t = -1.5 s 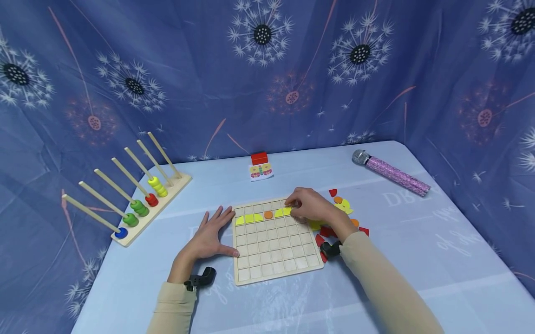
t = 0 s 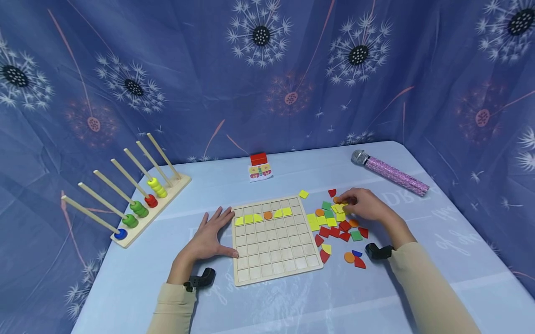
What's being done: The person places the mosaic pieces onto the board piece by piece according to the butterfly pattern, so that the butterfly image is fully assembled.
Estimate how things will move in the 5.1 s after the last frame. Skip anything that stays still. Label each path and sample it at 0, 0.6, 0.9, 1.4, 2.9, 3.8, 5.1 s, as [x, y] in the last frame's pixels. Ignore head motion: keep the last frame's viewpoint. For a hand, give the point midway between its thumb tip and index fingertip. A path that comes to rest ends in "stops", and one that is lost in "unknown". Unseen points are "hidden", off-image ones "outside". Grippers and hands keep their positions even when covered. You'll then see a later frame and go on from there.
yellow mosaic tile: hidden hidden hidden hidden [337, 200] [296, 207] [295, 210]
yellow mosaic tile: [339, 207] [341, 208] [333, 200] [323, 196] [323, 196] hidden hidden
right hand: [342, 206] [344, 211] [340, 204] [335, 199] [337, 202] [294, 210] [296, 210]

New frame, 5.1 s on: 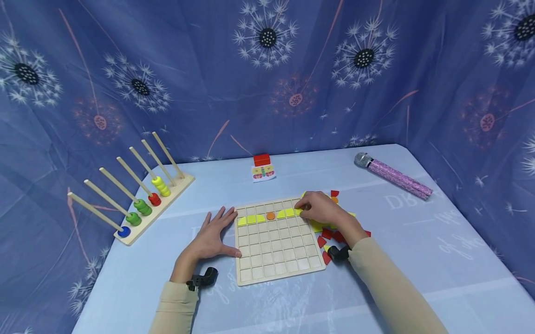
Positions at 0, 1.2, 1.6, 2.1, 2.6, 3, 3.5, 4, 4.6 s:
yellow mosaic tile: hidden [326, 198] [311, 200] [275, 216] [252, 228] [245, 232] stops
right hand: [299, 211] [329, 199] [313, 203] [277, 218] [253, 229] [246, 232] [245, 231] [275, 218] [319, 213]

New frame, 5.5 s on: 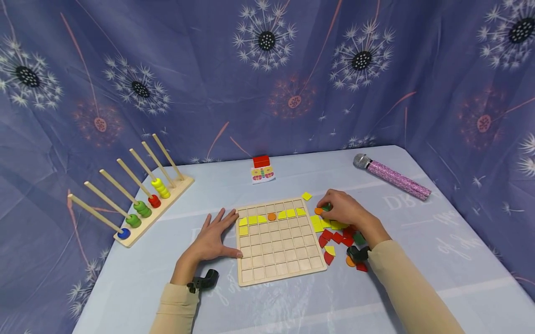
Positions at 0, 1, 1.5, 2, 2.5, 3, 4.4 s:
orange round tile: [318, 211] [281, 215] [257, 225] [254, 229] stops
yellow square tile: [307, 197] [307, 197] [307, 197] [307, 197] [307, 197] [306, 196] [290, 204]
right hand: [320, 214] [282, 219] [258, 228] [255, 231] [277, 216] [306, 198] [289, 206]

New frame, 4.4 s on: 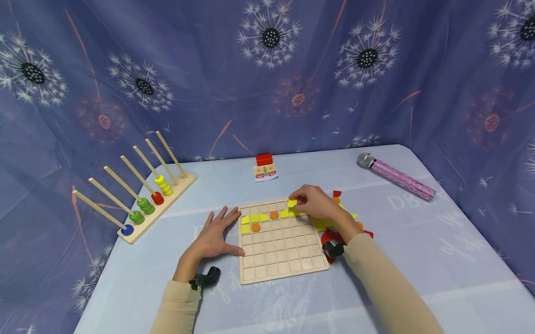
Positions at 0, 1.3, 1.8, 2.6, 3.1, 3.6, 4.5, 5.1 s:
yellow square tile: [293, 203] [266, 226] stops
green square tile: [328, 206] [328, 206] [328, 206] [329, 206] [326, 207] [301, 213] [276, 225] [275, 224]
right hand: [291, 205] [266, 227] [291, 211] [327, 208] [327, 209] [300, 215] [275, 227] [287, 216]

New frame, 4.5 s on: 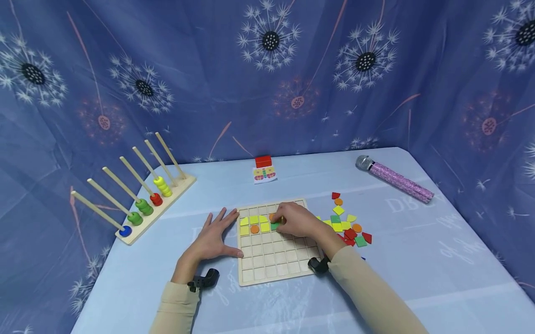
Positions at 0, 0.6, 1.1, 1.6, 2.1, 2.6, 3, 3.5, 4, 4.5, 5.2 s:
yellow square tile: [338, 227] [338, 227] [338, 227] [333, 225] [328, 223] [324, 217] [307, 212] [286, 224] stops
right hand: [274, 229] [286, 218] [315, 206] [325, 222] [327, 227] [324, 218] [309, 214] [286, 226] [287, 224] [324, 198] [337, 204]

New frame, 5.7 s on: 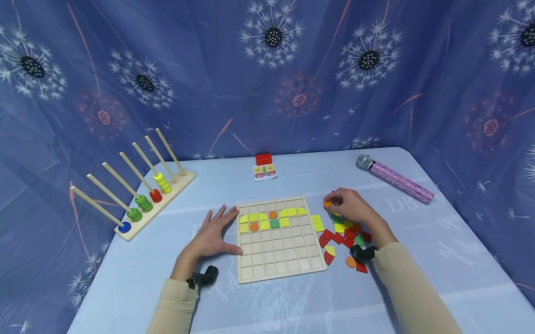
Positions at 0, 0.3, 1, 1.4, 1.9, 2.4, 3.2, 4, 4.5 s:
orange round tile: [328, 204] [312, 210] [294, 221] stops
yellow square tile: [316, 219] [316, 219] [316, 219] [316, 219] [316, 219] [317, 221] [317, 213] [304, 219] [305, 219]
right hand: [327, 206] [310, 213] [292, 224] [295, 222] [310, 223] [316, 225] [318, 216] [304, 222] [319, 220]

